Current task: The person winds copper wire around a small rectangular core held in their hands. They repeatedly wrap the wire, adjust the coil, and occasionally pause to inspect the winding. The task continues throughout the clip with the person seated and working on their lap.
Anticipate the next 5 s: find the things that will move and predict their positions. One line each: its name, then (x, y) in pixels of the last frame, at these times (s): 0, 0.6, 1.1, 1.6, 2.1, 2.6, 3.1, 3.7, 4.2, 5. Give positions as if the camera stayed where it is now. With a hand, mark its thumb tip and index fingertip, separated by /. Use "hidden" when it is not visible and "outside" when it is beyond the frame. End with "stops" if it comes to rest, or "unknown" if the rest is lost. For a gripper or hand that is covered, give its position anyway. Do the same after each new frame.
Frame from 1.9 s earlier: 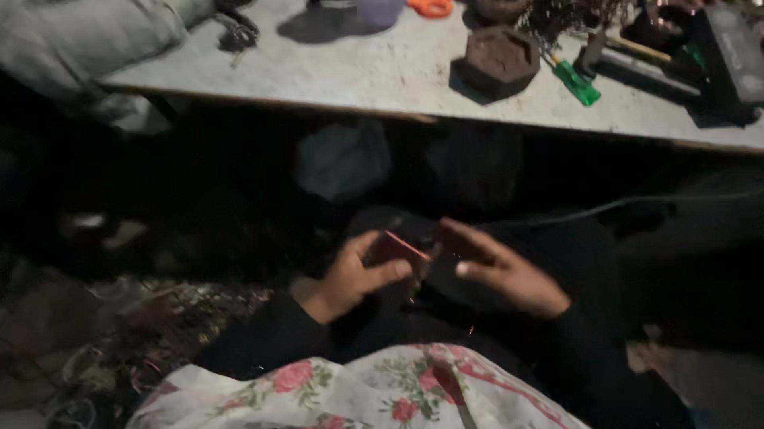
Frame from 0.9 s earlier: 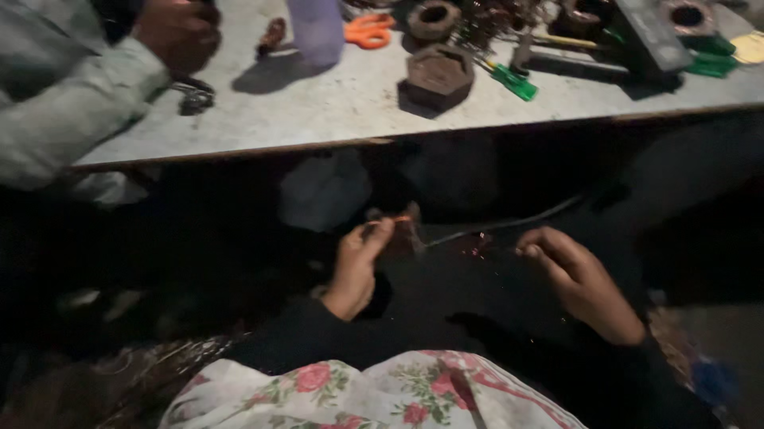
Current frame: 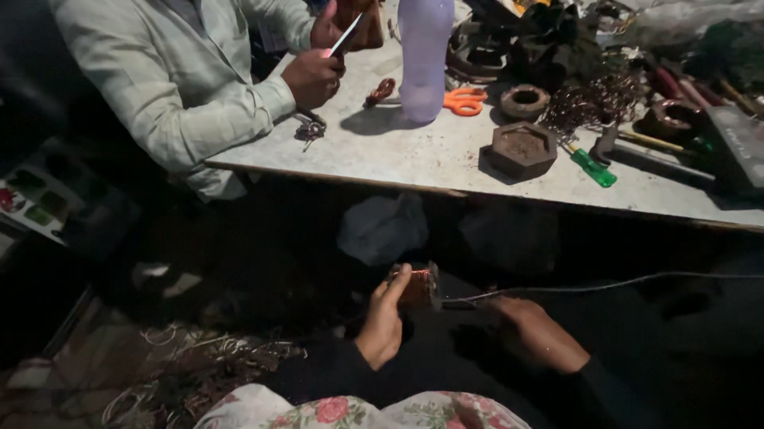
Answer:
square bobbin wound with copper wire: (417, 287) (446, 294) (418, 287) (411, 296) (414, 282) (408, 278) (428, 303) (403, 285) (392, 302) (393, 282)
loose tangle of copper wire: hidden hidden (485, 299) (471, 279) (476, 279) (479, 278) (474, 279) (467, 280) (473, 276) (477, 276)
left hand: (404, 270)/(413, 273) (441, 296)/(451, 291) (392, 273)/(405, 280) (410, 279)/(418, 284) (400, 282)/(416, 276) (387, 272)/(405, 265) (425, 296)/(435, 298) (364, 255)/(384, 275) (365, 249)/(402, 267) (358, 267)/(383, 267)
right hand: (503, 331)/(483, 305) (468, 334)/(470, 295) (522, 323)/(510, 311) (647, 280)/(626, 292) (497, 340)/(484, 298) (484, 336)/(472, 330) (686, 308)/(670, 318) outside (718, 340)/(683, 310) (660, 380)/(636, 300)

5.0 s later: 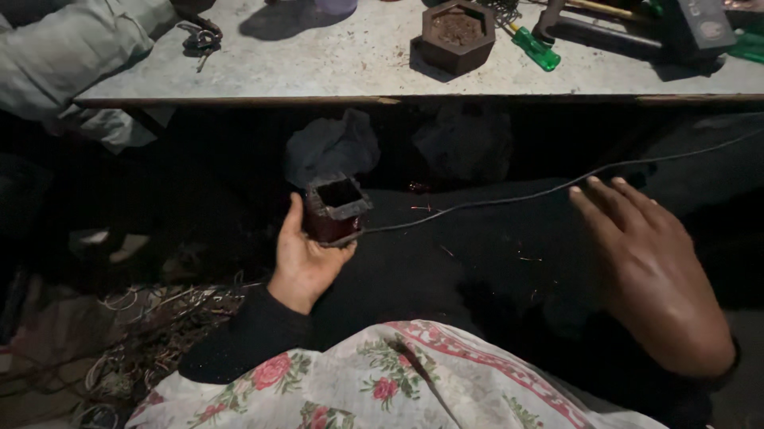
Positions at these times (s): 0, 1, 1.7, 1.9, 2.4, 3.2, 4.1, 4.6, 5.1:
square bobbin wound with copper wire: (335, 211) (377, 251) (318, 207) (349, 228) (372, 252) (348, 221) (368, 250) (360, 217) (364, 236)
left hand: (293, 201)/(323, 197) (378, 242)/(385, 243) (283, 188)/(299, 197) (319, 194)/(334, 203) (371, 230)/(383, 242) (329, 200)/(349, 209) (347, 219)/(375, 226) (332, 205)/(358, 205) (335, 207)/(352, 216)
right hand: (596, 265)/(575, 190) (507, 171)/(492, 175) (428, 259)/(432, 233) (437, 224)/(437, 194) (559, 193)/(556, 128) (517, 185)/(533, 160) (403, 263)/(389, 238) (421, 302)/(411, 305) (413, 271)/(416, 205)

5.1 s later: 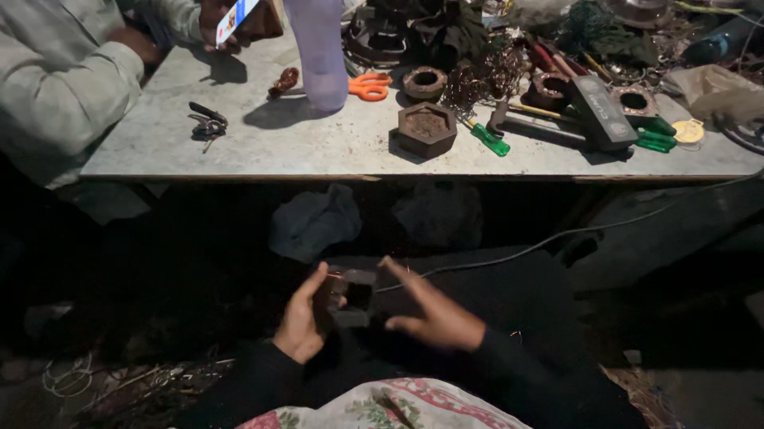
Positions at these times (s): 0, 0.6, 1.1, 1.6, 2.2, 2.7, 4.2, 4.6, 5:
square bobbin wound with copper wire: (347, 296) (353, 309) (334, 272) (351, 291) (375, 304) (368, 312) (364, 310) (366, 323) (334, 278)
left hand: (320, 269)/(335, 277) (345, 282)/(361, 296) (303, 258)/(326, 260) (322, 265)/(335, 275) (366, 299)/(382, 300) (365, 303)/(377, 302) (356, 291)/(371, 293) (364, 302)/(378, 305) (312, 261)/(328, 261)
right hand: (396, 326)/(395, 264) (413, 279)/(407, 277) (403, 403)/(396, 403) (396, 321)/(389, 263) (414, 304)/(385, 274) (399, 327)/(378, 278) (392, 327)/(375, 278) (426, 312)/(417, 307) (449, 356)/(438, 356)

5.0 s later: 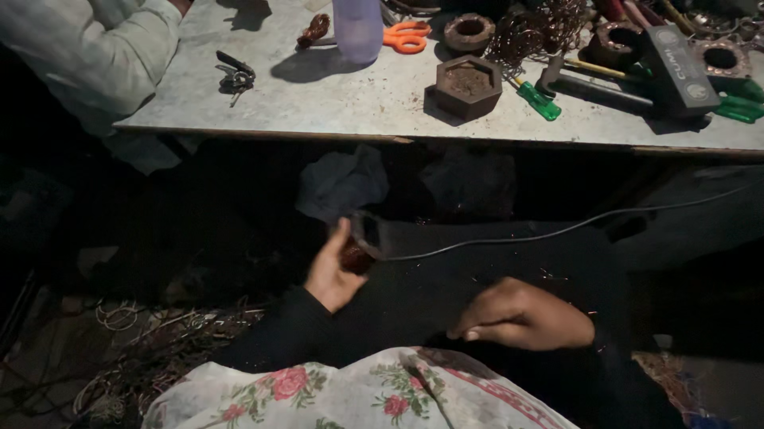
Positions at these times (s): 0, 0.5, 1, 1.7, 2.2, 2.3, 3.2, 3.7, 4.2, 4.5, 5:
square bobbin wound with copper wire: (362, 243) (378, 257) (386, 266) (335, 227) (378, 251) (380, 252) (389, 265) (365, 244) (362, 248) (370, 253) (373, 253)
left hand: (341, 225)/(357, 226) (365, 239)/(381, 239) (376, 249)/(391, 248) (309, 208)/(325, 207) (371, 241)/(384, 241) (374, 243)/(387, 243) (386, 253)/(400, 255) (355, 235)/(368, 233) (355, 238)/(368, 236) (364, 242)/(374, 239) (366, 243)/(376, 243)
right hand: (476, 335)/(464, 333) (488, 271)/(478, 225) (424, 306)/(413, 300) (522, 242)/(511, 232) (433, 245)/(419, 237) (444, 232)/(440, 218) (456, 223)/(456, 199) (609, 198)/(621, 188) (488, 213)/(489, 198) (458, 227)/(466, 205) (431, 267)/(445, 270)

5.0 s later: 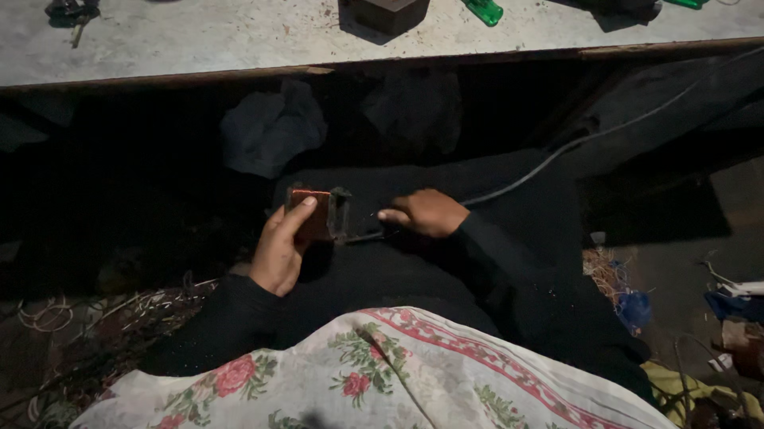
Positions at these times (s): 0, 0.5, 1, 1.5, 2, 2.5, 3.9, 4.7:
square bobbin wound with copper wire: (318, 213) (274, 204) (298, 207) (328, 213) (335, 225) (281, 199) (270, 7) (306, 1)
loose tangle of copper wire: hidden (402, 236) (388, 187) (407, 211) (426, 234) (446, 205) (417, 188) (473, 138)
left hand: (308, 204)/(320, 202) (251, 188)/(263, 182) (282, 197)/(294, 185) (310, 208)/(326, 201) (325, 209)/(342, 212) (256, 189)/(281, 179) (284, 13)/(277, 9) (389, 51)/outside
right hand: (386, 218)/(401, 217) (468, 172)/(467, 168) (390, 242)/(382, 221) (363, 255)/(369, 179) (445, 162)/(435, 160) (550, 125)/(534, 125) (429, 195)/(419, 183) (506, 121)/(496, 113)

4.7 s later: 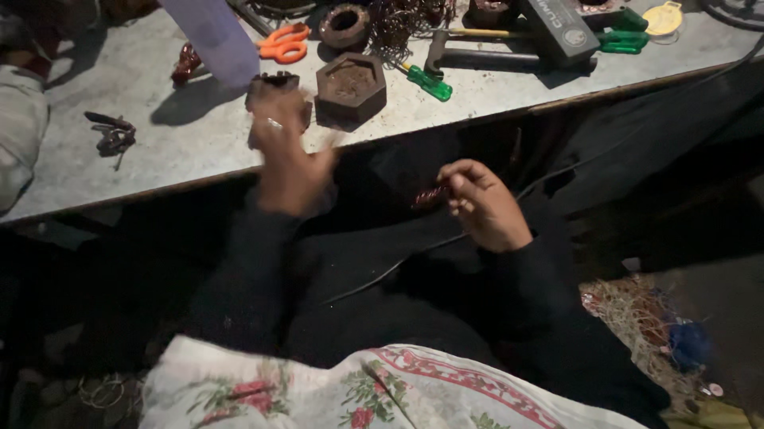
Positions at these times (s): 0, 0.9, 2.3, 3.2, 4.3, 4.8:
loose tangle of copper wire: (431, 195) (335, 228) (275, 242) (278, 238) (298, 248) (280, 235)
left hand: (343, 134)/(306, 98) (326, 237)/(319, 216) (258, 267)/(250, 240) (269, 263)/(247, 253) (305, 267)/(292, 233) (281, 242)/(286, 219)
right hand: (457, 177)/(449, 171) (365, 233)/(360, 225) (323, 232)/(313, 230) (304, 293)/(290, 279) (323, 258)/(313, 243) (315, 252)/(299, 224)

